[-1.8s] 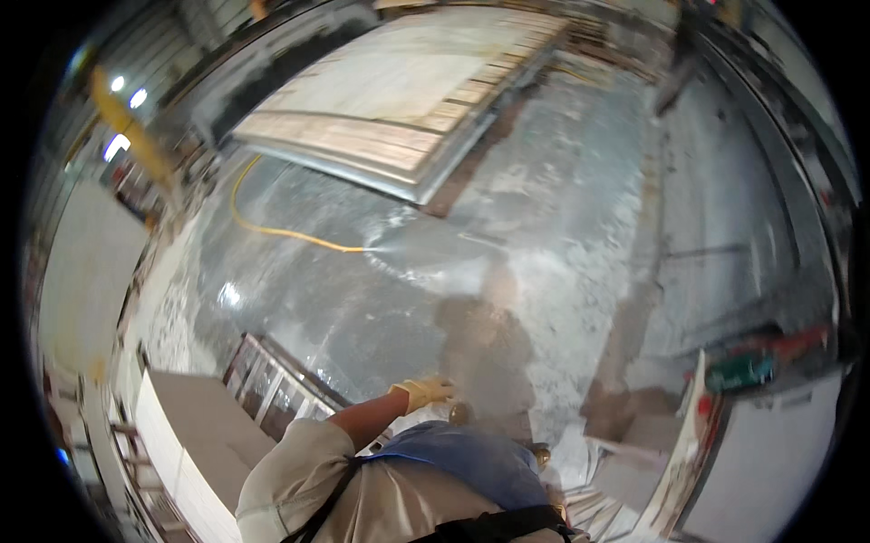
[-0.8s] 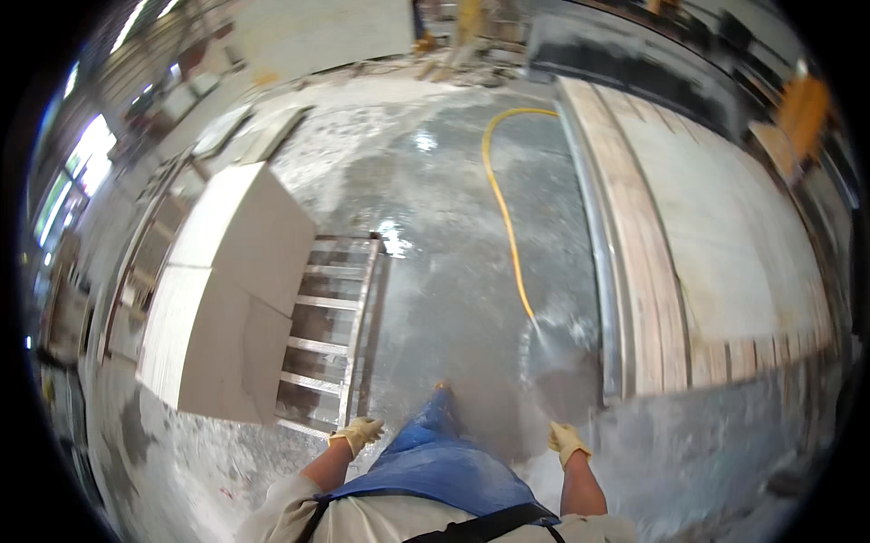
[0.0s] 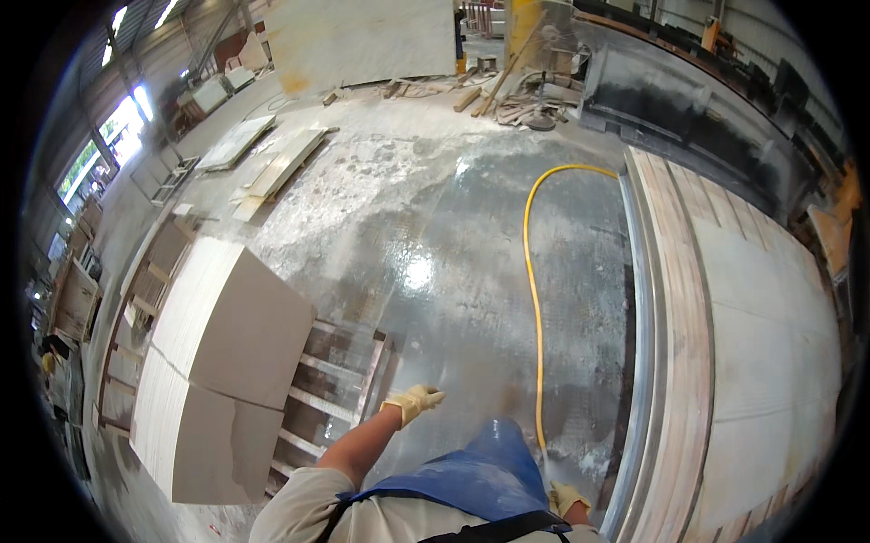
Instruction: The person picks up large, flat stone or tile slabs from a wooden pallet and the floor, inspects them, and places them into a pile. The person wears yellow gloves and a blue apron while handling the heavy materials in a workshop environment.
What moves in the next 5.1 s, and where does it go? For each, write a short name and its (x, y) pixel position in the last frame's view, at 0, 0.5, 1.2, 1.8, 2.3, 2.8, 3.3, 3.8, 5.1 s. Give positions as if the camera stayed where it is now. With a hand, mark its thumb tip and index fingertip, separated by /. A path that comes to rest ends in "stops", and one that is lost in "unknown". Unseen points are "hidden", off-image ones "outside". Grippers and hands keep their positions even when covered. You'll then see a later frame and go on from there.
left hand: (442, 395)/(438, 396) (436, 348)/(432, 362) (503, 176)/(499, 186) (532, 157)/(527, 168) (553, 129)/(549, 136) (611, 125)/(607, 129) (648, 140)/(642, 143) (697, 160)/(692, 163) (756, 208)/(752, 210)
right hand: (551, 481)/(550, 487) (572, 300)/(572, 309) (595, 237)/(595, 244) (647, 145)/(657, 148) (650, 159)/(662, 162) (644, 165)/(658, 169) (689, 158)/(699, 162) (738, 186)/(747, 191) (770, 240)/(779, 246)

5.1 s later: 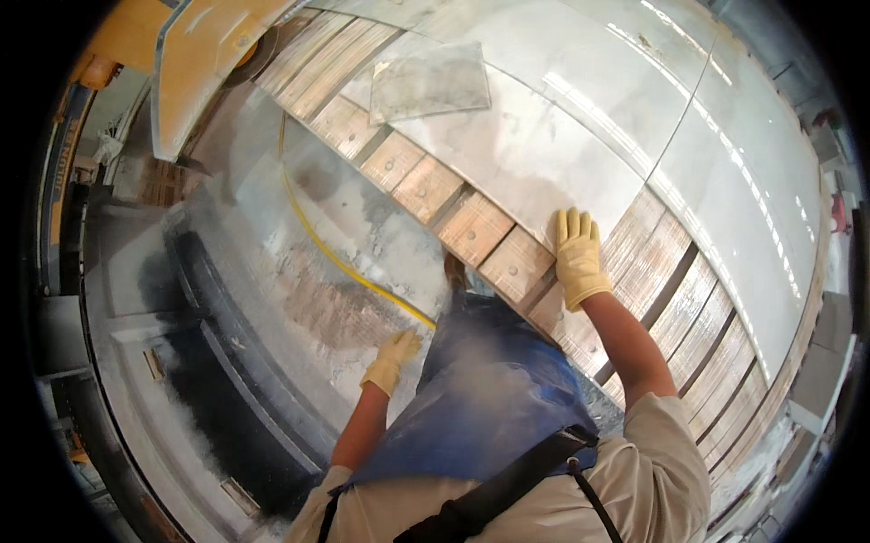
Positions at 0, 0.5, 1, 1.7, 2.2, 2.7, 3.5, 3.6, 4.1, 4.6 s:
long white marble slab: (506, 156) (488, 148) (462, 146) (534, 251) (539, 268) (521, 344) (544, 356) (561, 364) (659, 458) (690, 495)
left hand: (412, 330)/(417, 332) (411, 178)/(425, 190) (408, 145)/(421, 142) (454, 195)/(466, 192) (439, 223)/(447, 215) (416, 318)/(416, 299) (419, 320)/(425, 305) (440, 316)/(447, 300) (645, 396)/(653, 391) (707, 470)/(706, 464)
right hand: (567, 250)/(567, 210) (560, 262)/(564, 232) (530, 296)/(534, 258) (624, 436)/(630, 403) (639, 431)/(640, 404) (673, 429)/(683, 400) (672, 404)/(658, 407) (674, 427)/(660, 425) (637, 531)/(632, 518) outside

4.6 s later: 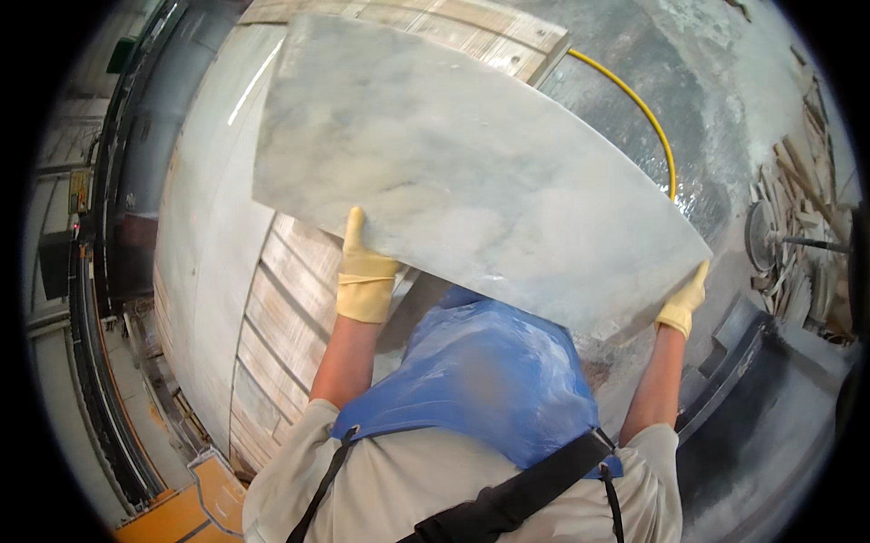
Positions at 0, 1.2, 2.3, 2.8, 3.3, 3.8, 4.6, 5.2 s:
long white marble slab: (462, 170) (717, 37) (735, 0) outside outside hidden hidden outside
left hand: (363, 216)/(381, 198) outside outside outside unknown
right hand: (707, 262)/(689, 258) (803, 147)/(791, 154) (797, 75)/(793, 83) (795, 57)/(794, 65) (794, 60)/(793, 69) unknown

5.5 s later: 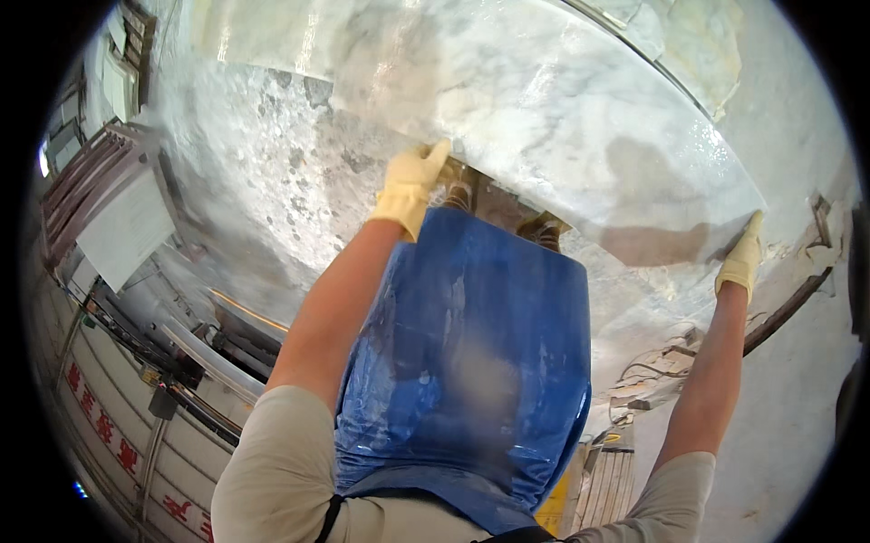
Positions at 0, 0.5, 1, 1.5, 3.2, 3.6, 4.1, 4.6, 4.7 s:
long white marble slab: (544, 115) (565, 123) (564, 113) (565, 124) (573, 124) (543, 108) (550, 105) (479, 34) (479, 34)
left hand: (446, 136)/(440, 143) (565, 79)/(562, 38) (568, 80)/(575, 46) (580, 72)/(585, 38) (519, 87)/(525, 44) (171, 348)/(165, 334) (199, 33)/outside outside (152, 56)/(183, 22)
right hand: (757, 211)/(739, 221) (744, 201)/(726, 208) (728, 201)/(709, 206) (710, 218)/(692, 223) (706, 210)/(687, 217) (681, 202)/(669, 211) (685, 202)/(670, 216) (690, 242)/(693, 243) (685, 245)/(685, 245)

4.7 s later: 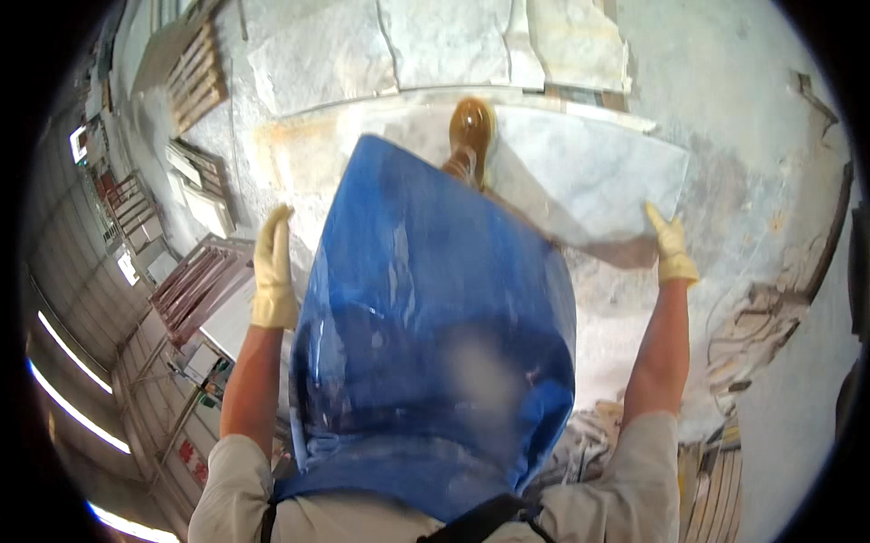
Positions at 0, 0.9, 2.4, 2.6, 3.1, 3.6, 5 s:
short broken marble slab piece: (598, 183) (686, 342) (834, 361) hidden hidden hidden hidden
left hand: (286, 227)/(287, 210) (340, 369)/(342, 349) (757, 154)/(718, 137) unknown
right hand: (648, 210)/(658, 209) (646, 342)/(659, 346) (788, 385)/(778, 392) (832, 342)/(825, 350) unknown

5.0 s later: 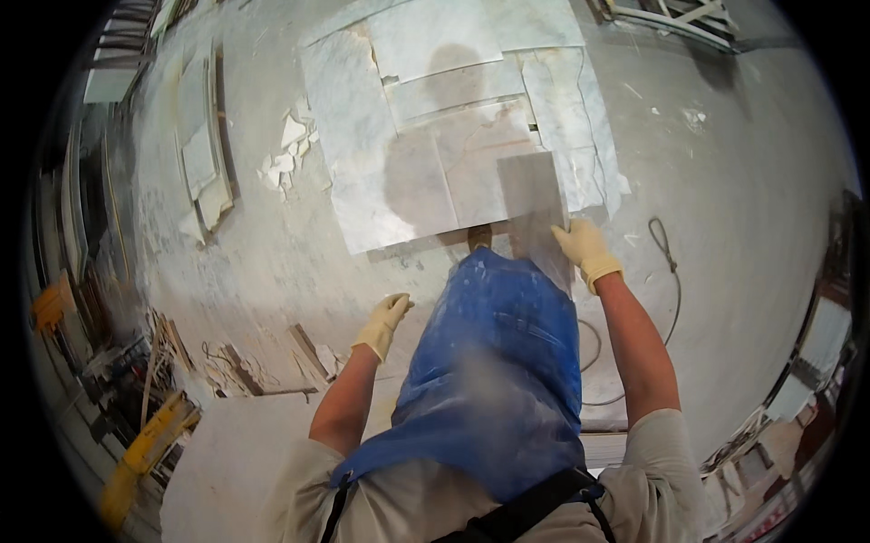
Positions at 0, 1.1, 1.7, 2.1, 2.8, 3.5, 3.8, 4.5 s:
short broken marble slab piece: (536, 217) (553, 176) stops
left hand: (406, 297)/(407, 297) (515, 253)/(515, 255) (509, 217)/(516, 227) (505, 217)/(515, 216) (489, 225)/(489, 236) (391, 353)/(396, 349) (435, 401)/(434, 394) (331, 409)/(341, 401)
right hand: (553, 228)/(570, 232) (610, 168)/(610, 171) (647, 192)/(649, 196) (620, 222)/(618, 230) (619, 226)/(616, 235) (589, 243)/(594, 246) (562, 227)/(577, 231) (366, 273)/(386, 261)

